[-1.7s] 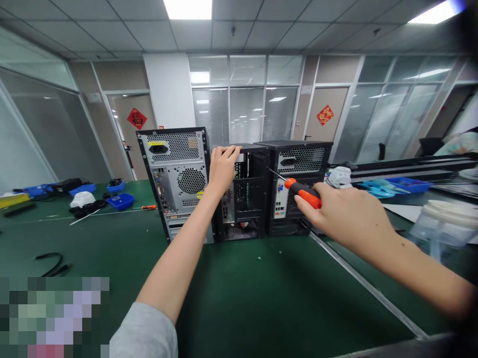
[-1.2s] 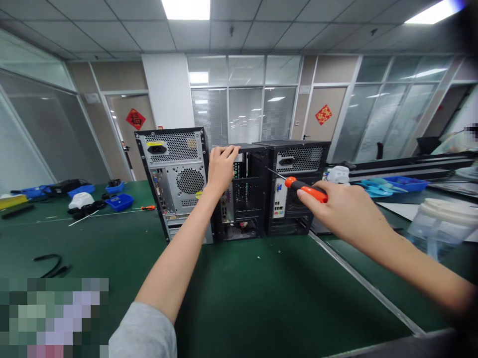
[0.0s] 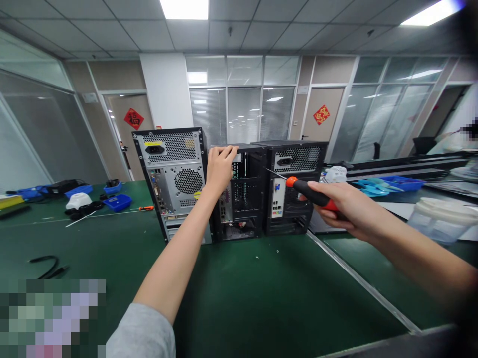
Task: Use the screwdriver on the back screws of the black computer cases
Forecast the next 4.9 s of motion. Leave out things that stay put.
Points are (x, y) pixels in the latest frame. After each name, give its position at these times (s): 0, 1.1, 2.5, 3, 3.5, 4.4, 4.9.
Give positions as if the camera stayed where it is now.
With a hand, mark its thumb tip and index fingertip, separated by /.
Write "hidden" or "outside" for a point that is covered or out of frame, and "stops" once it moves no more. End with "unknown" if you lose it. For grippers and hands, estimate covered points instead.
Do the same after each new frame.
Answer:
right hand: (306, 183)/(304, 199) (307, 179)/(299, 195) (305, 204)/(327, 208) (301, 201)/(302, 201) (305, 201)/(306, 194) (289, 209)/(311, 197) (299, 205)/(303, 193)

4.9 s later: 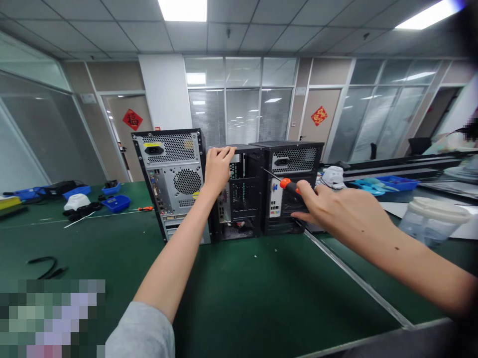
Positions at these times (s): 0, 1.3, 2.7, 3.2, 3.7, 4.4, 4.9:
right hand: (295, 204)/(299, 193) (314, 194)/(314, 198) (300, 197)/(303, 189) (295, 195)/(305, 193) (289, 194)/(305, 189) (300, 203)/(299, 184) (310, 198)/(303, 189)

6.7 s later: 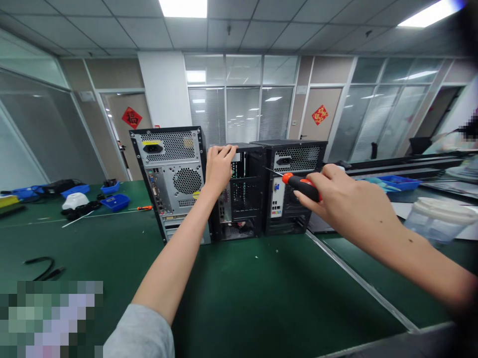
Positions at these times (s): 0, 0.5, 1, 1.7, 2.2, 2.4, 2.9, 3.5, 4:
right hand: (297, 191)/(313, 190) (297, 190)/(311, 191) (297, 191)/(307, 189) (294, 191)/(308, 192) (292, 190)/(302, 190) (293, 188)/(303, 190) (295, 187)/(305, 192) (297, 185)/(302, 189) (300, 181)/(303, 191)

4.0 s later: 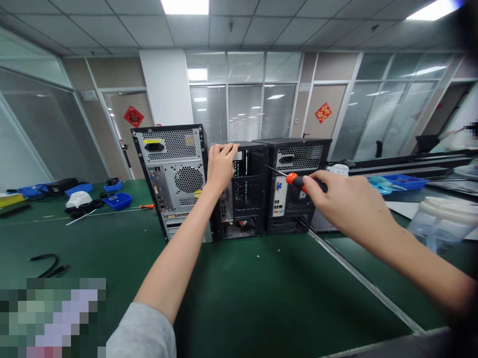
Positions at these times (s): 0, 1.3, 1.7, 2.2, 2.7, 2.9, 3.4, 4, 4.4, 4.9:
right hand: (304, 180)/(307, 190) (293, 193)/(305, 202) (299, 188)/(301, 198) (307, 181)/(300, 195) (308, 180)/(300, 191) (308, 180)/(298, 188) (305, 181)/(292, 187) (304, 183)/(289, 185) (303, 187)/(288, 183) (303, 188)/(289, 183)

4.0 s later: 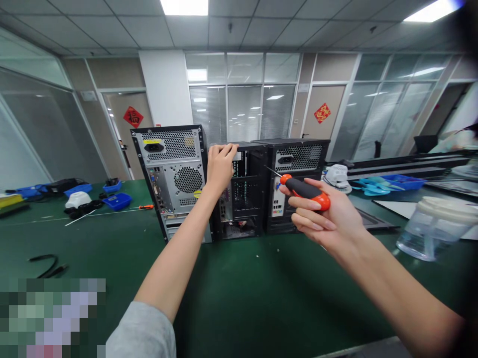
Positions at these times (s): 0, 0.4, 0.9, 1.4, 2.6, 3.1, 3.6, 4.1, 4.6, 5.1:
orange and black screwdriver: (291, 183) (290, 184) (290, 185) (289, 186) (288, 184) (290, 184) (292, 186) (283, 203) (273, 243) (283, 244)
left hand: (229, 158)/(241, 146) (229, 159)/(241, 146) (229, 159)/(241, 146) (229, 158)/(241, 146) (228, 158)/(239, 146) (228, 158)/(239, 145) (228, 158)/(240, 145) (229, 159)/(240, 144) (228, 163)/(241, 145) (230, 169)/(241, 151)
right hand: (302, 183)/(287, 185) (301, 187)/(287, 183) (301, 188)/(287, 183) (299, 189)/(289, 182) (301, 191)/(287, 182) (303, 188)/(288, 183) (306, 189)/(292, 184) (293, 211)/(275, 215) (279, 258)/(273, 251) (287, 257)/(284, 249)

